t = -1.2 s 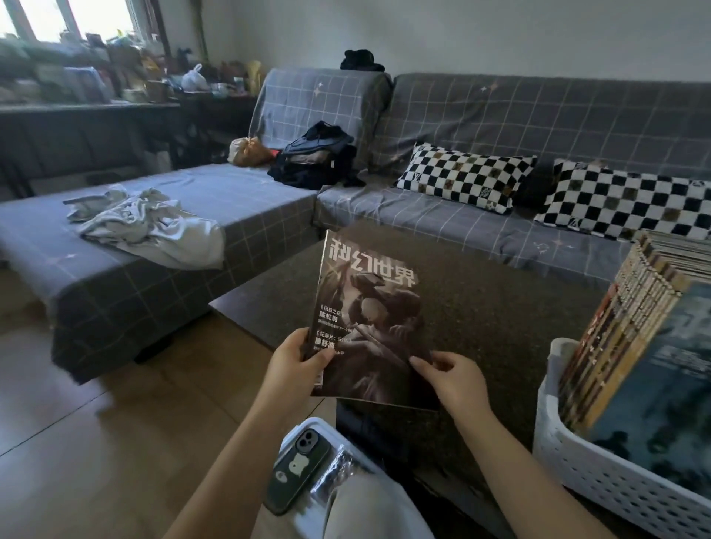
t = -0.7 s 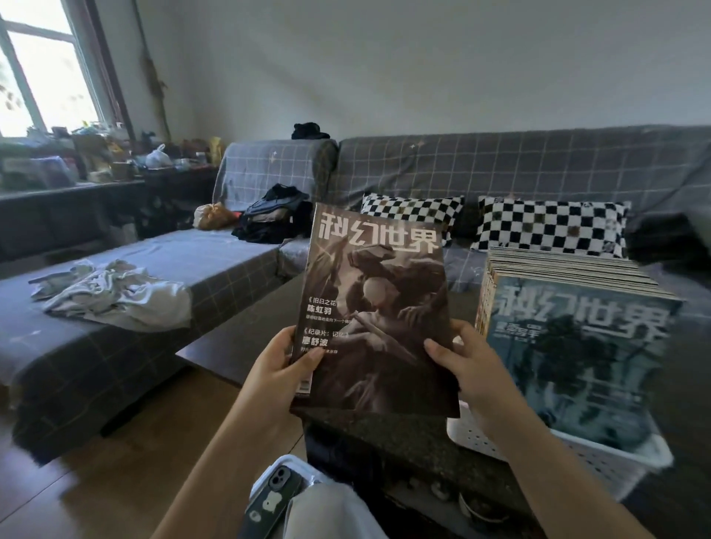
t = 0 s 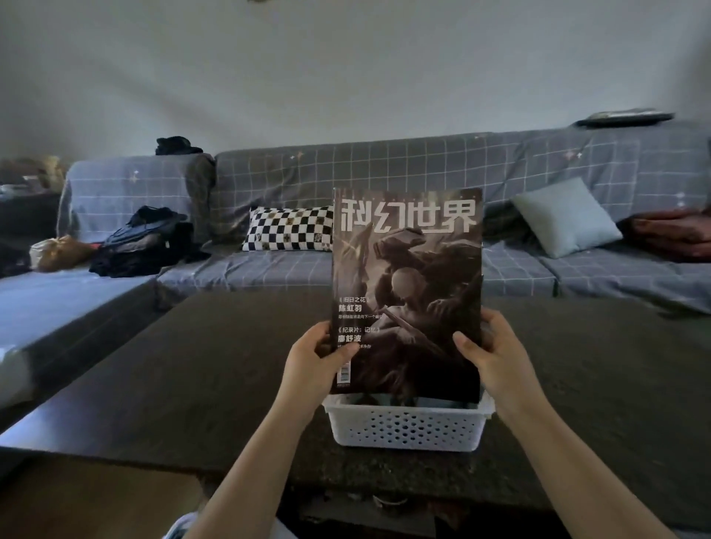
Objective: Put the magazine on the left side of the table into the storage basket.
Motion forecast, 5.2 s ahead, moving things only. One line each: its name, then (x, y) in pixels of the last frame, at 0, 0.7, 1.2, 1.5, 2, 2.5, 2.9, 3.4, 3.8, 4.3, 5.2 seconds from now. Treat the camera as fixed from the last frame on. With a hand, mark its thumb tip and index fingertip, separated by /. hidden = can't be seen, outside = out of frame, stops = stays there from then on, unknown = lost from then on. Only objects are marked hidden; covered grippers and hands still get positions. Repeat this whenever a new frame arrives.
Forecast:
brown-covered sci-fi magazine: (407, 295) (412, 347) (414, 352) (413, 351) (411, 348) (406, 342) (408, 346) (407, 347) (408, 349) (408, 353) (573, 320)
stack of magazines: (436, 322) (436, 322) (436, 322) (409, 284) (407, 307) (408, 308) (408, 305) (403, 301) (405, 298) (405, 295) (533, 299)
white perforated storage basket: (408, 420) (408, 420) (408, 420) (408, 420) (407, 430) (405, 422) (404, 424) (405, 425) (405, 427) (404, 431) (554, 390)
left hand: (355, 344)/(353, 331) (371, 380)/(346, 367) (362, 370)/(348, 373) (371, 326)/(346, 302) (378, 299)/(352, 254) (372, 296)/(344, 249) (370, 289)/(351, 274) (375, 301)/(359, 290) (376, 331)/(362, 315) (359, 378)/(349, 365) (527, 338)/(502, 333)
right hand: (450, 331)/(458, 313) (454, 386)/(478, 359) (460, 373)/(478, 371) (441, 340)/(471, 303) (445, 307)/(437, 285) (444, 303)/(439, 278) (446, 296)/(443, 284) (436, 313)/(441, 297) (435, 331)/(444, 311) (451, 378)/(465, 377) (616, 338)/(639, 349)

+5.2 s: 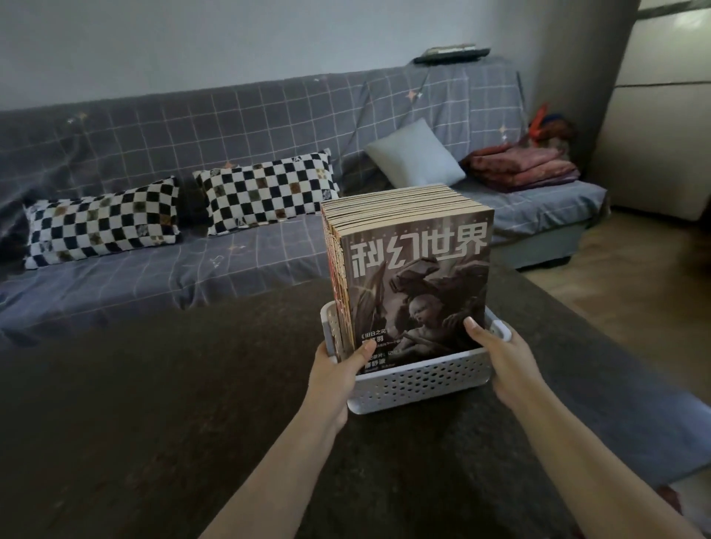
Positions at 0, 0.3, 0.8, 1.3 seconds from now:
brown-covered sci-fi magazine: (420, 302) (458, 254) (469, 221) (470, 218)
stack of magazines: (394, 261) (432, 224) (441, 202) (443, 202)
white perforated storage basket: (419, 372) (452, 313) (464, 273) (465, 267)
left hand: (373, 342)/(350, 334) (420, 282)/(391, 284) (440, 245)/(409, 254) (440, 239)/(410, 247)
right hand: (462, 317)/(485, 315) (490, 263)/(498, 265) (495, 232)/(494, 233) (496, 227)/(495, 229)

